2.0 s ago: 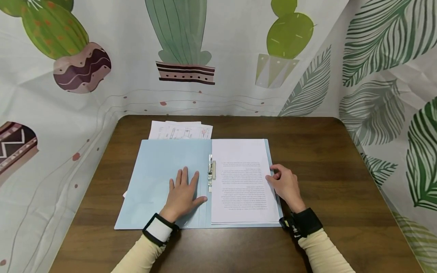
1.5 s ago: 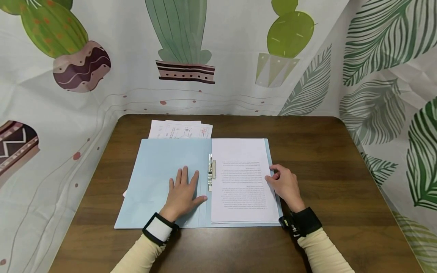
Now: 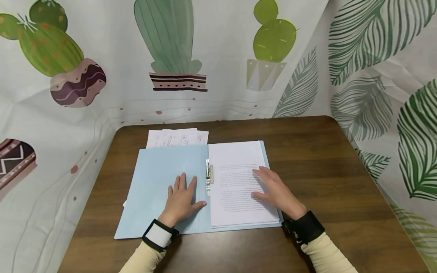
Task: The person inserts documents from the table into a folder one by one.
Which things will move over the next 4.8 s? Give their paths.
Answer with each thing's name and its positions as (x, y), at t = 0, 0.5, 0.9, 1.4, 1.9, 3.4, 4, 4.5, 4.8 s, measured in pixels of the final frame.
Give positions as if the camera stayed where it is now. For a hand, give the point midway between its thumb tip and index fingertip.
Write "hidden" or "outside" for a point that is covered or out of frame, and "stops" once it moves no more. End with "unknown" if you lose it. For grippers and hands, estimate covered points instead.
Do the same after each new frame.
white sheet with a full page of text: (154, 138) (154, 138) (154, 138) (154, 138) (154, 138) (160, 138) (159, 136) (167, 131) (166, 125)
left hand: (198, 190) (198, 191) (197, 186) (180, 153) (156, 130) (147, 134) (146, 134) (145, 125) (143, 117)

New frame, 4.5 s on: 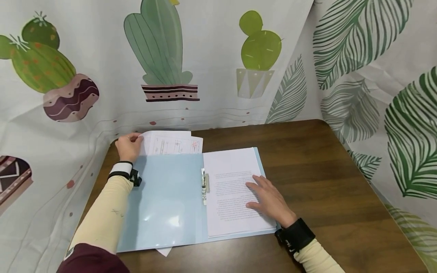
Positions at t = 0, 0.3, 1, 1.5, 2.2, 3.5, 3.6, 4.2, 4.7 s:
white sheet with a full page of text: (161, 140) (160, 134) (151, 128) (146, 113) (181, 129) (226, 170) (228, 171) (239, 174) (239, 181)
left hand: (139, 135) (136, 127) (122, 102) (111, 87) (137, 94) (188, 133) (188, 134) (188, 168) (191, 195)

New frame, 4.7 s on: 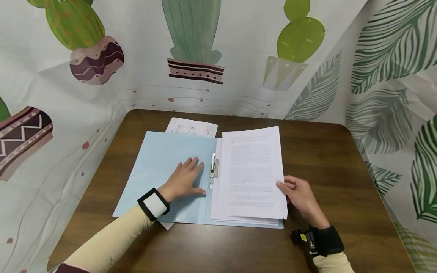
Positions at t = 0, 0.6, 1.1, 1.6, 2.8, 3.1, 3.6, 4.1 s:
white sheet with a full page of text: (253, 173) (247, 176) (245, 177) (244, 178) (244, 179) stops
right hand: (273, 181) (269, 183) (266, 183) (268, 183) (265, 184) (265, 184) (268, 175) (260, 130)

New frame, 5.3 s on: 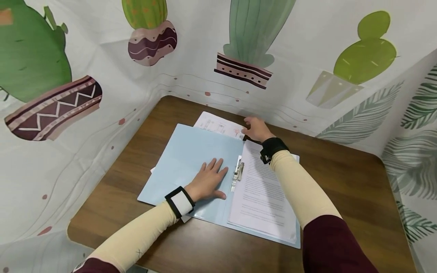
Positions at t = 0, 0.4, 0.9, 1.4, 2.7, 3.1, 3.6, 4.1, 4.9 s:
technical drawing sheet with red stamp: (219, 126) (218, 126) (218, 126) (219, 126) (219, 119) (222, 113) (242, 83) (287, 97) (302, 150)
right hand: (240, 126) (235, 128) (236, 124) (237, 128) (240, 115) (248, 98) (279, 72) (330, 71) (334, 120)

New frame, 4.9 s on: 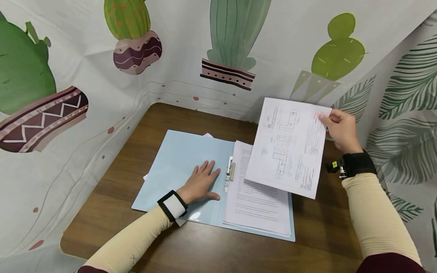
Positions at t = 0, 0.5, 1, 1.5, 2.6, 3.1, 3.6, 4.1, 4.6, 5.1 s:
technical drawing sheet with red stamp: (289, 147) (276, 172) (268, 183) (261, 187) stops
right hand: (316, 116) (298, 141) (287, 152) (281, 154) (277, 155) (278, 156) (279, 156) (281, 156) (282, 157) (276, 169)

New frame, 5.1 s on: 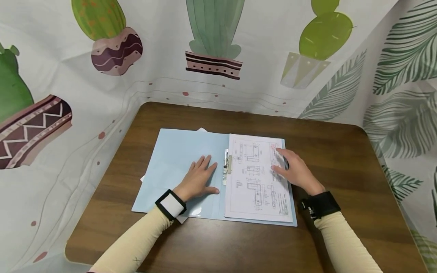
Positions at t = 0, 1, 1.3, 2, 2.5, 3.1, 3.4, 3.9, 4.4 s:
right hand: (271, 159) (270, 185) stops

